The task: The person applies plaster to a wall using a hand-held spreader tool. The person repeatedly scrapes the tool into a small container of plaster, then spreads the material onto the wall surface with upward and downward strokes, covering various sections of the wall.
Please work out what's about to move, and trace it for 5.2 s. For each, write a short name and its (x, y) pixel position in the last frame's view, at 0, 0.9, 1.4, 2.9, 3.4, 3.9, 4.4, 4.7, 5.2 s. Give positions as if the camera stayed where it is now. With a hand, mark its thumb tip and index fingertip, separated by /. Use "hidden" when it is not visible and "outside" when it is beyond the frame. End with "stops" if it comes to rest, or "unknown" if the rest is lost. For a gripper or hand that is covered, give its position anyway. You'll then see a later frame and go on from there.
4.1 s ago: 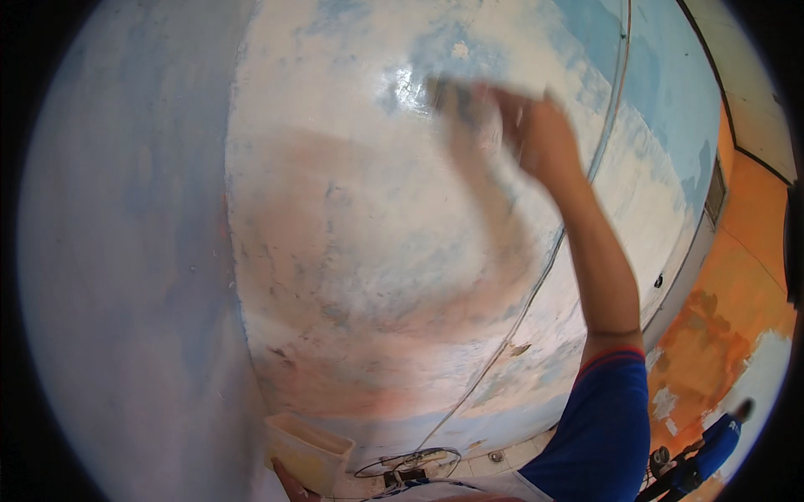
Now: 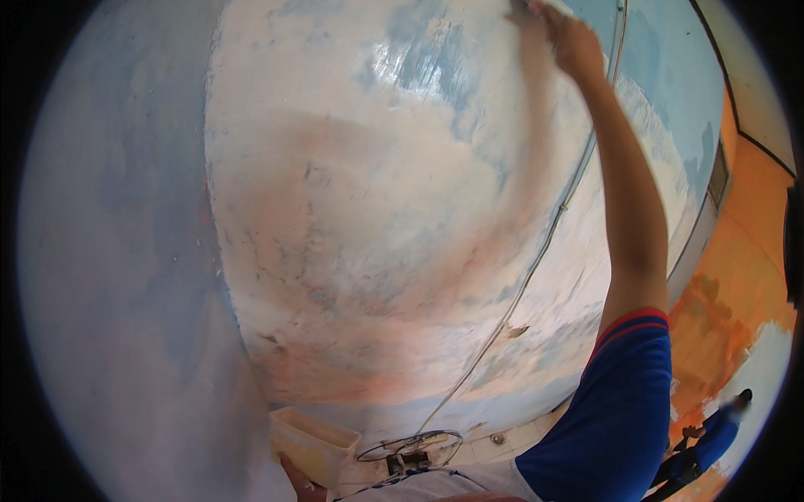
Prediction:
red plaster spreader: (528, 8) (432, 231) (424, 61) hidden (407, 135) (433, 124) (481, 24) (433, 131) (396, 259)
rectangular plastic plaster container: hidden (309, 453) hidden (301, 488) (302, 499) (302, 471) (327, 456) (314, 459) (300, 464)
right hand: (542, 31)/(534, 13) (461, 243)/(448, 220) (431, 92)/(433, 74) (490, 60)/(479, 32) (445, 179)/(437, 147) (452, 145)/(440, 113) (494, 64)/(492, 49) (468, 172)/(456, 140) (425, 275)/(413, 256)

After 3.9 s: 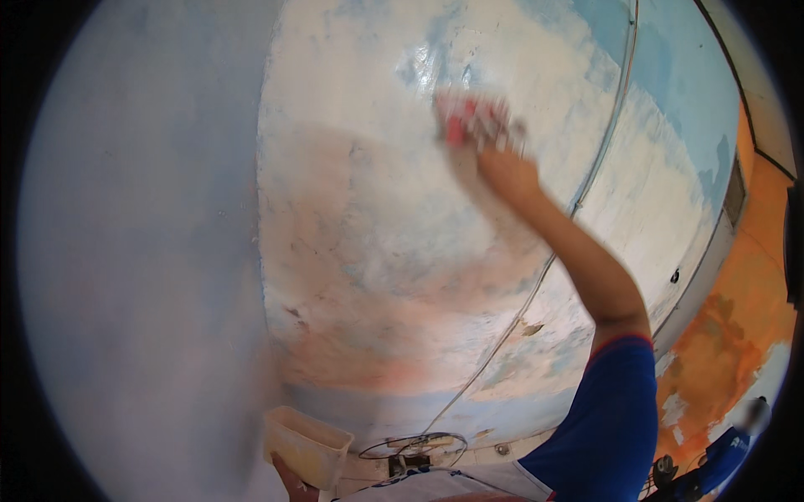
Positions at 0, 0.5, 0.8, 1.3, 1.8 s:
red plaster spreader: (467, 118) (510, 33) (467, 123) (427, 238) (422, 225)
rectangular plastic plaster container: (306, 448) (335, 434) (320, 436) (305, 440) (296, 447)
left hand: (270, 455)/(292, 439) (296, 440)/(317, 425) (280, 440)/(302, 427) (267, 442)/(288, 429) (258, 446)/(280, 437)
right hand: (483, 137)/(474, 109) (521, 69)/(520, 55) (496, 161)/(487, 131) (453, 256)/(443, 235) (446, 242)/(435, 215)

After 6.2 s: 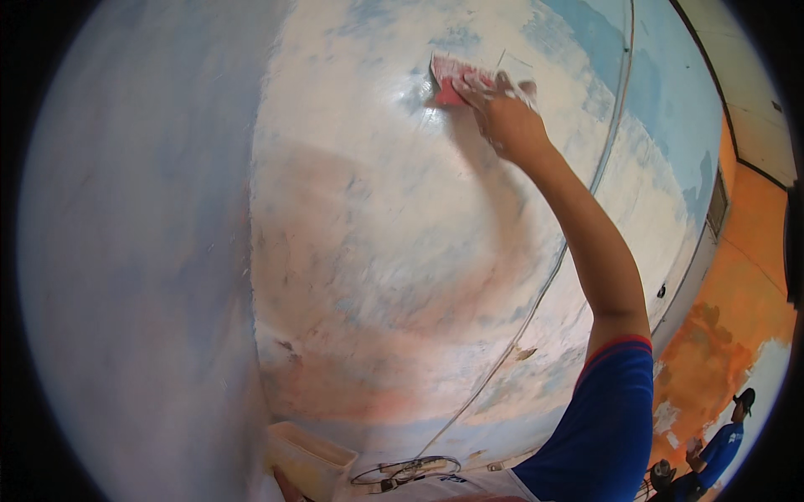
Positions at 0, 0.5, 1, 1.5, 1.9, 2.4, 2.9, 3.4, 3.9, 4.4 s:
red plaster spreader: (457, 80) (444, 85) (437, 166) (436, 102) (431, 103) (424, 104) (415, 106) (409, 89) (398, 89) (377, 217)
rectangular plastic plaster container: hidden hidden hidden hidden hidden (305, 459) (300, 456) (306, 453) (292, 445) hidden
right hand: (491, 94)/(467, 69) (489, 100)/(469, 76) (463, 189)/(443, 161) (455, 141)/(460, 120) (523, 62)/(519, 48) (505, 63)/(501, 41) (466, 128)/(454, 103) (465, 76)/(453, 58) (442, 84)/(430, 67) (402, 216)/(387, 199)

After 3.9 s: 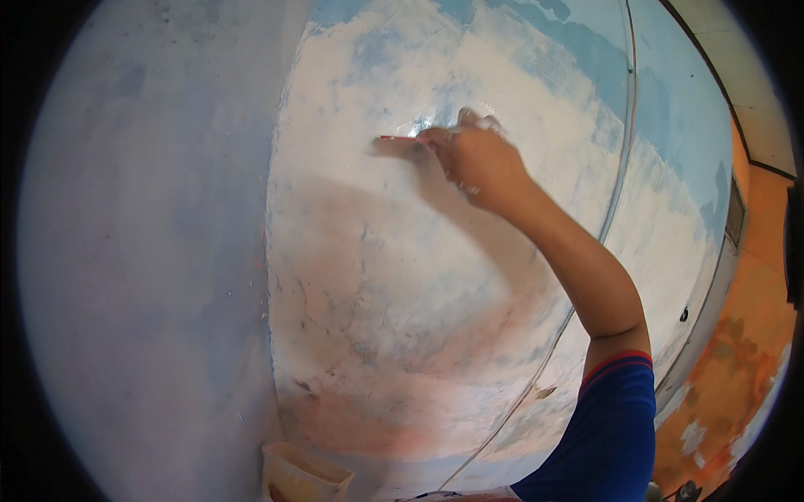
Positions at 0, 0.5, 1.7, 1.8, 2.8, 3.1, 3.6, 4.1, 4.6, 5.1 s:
red plaster spreader: (404, 141) (389, 265) (379, 468) (380, 472) outside outside outside outside outside outside
rectangular plastic plaster container: (305, 474) hidden outside outside outside outside outside outside outside outside
right hand: (446, 133)/(434, 116) (413, 265)/(398, 248) (393, 478)/(398, 458) (396, 481)/(400, 461) outside outside outside outside outside outside

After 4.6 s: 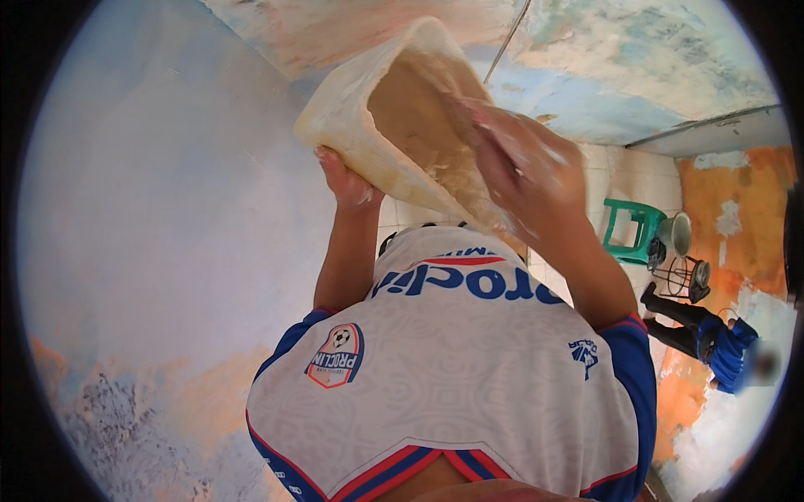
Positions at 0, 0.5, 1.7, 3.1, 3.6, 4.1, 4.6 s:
red plaster spreader: (450, 100) (434, 129) (548, 119) (615, 93) (623, 105) (688, 109) (692, 120)
rectangular plastic plaster container: (400, 123) (395, 137) hidden (462, 98) (481, 92) (593, 75) (605, 78)
right hand: (478, 143)/(468, 111) (463, 166)/(448, 138) (570, 149)/(563, 122) (631, 110)/(626, 92) (632, 118)/(628, 105) (694, 118)/(692, 111) (695, 128)/(696, 127)

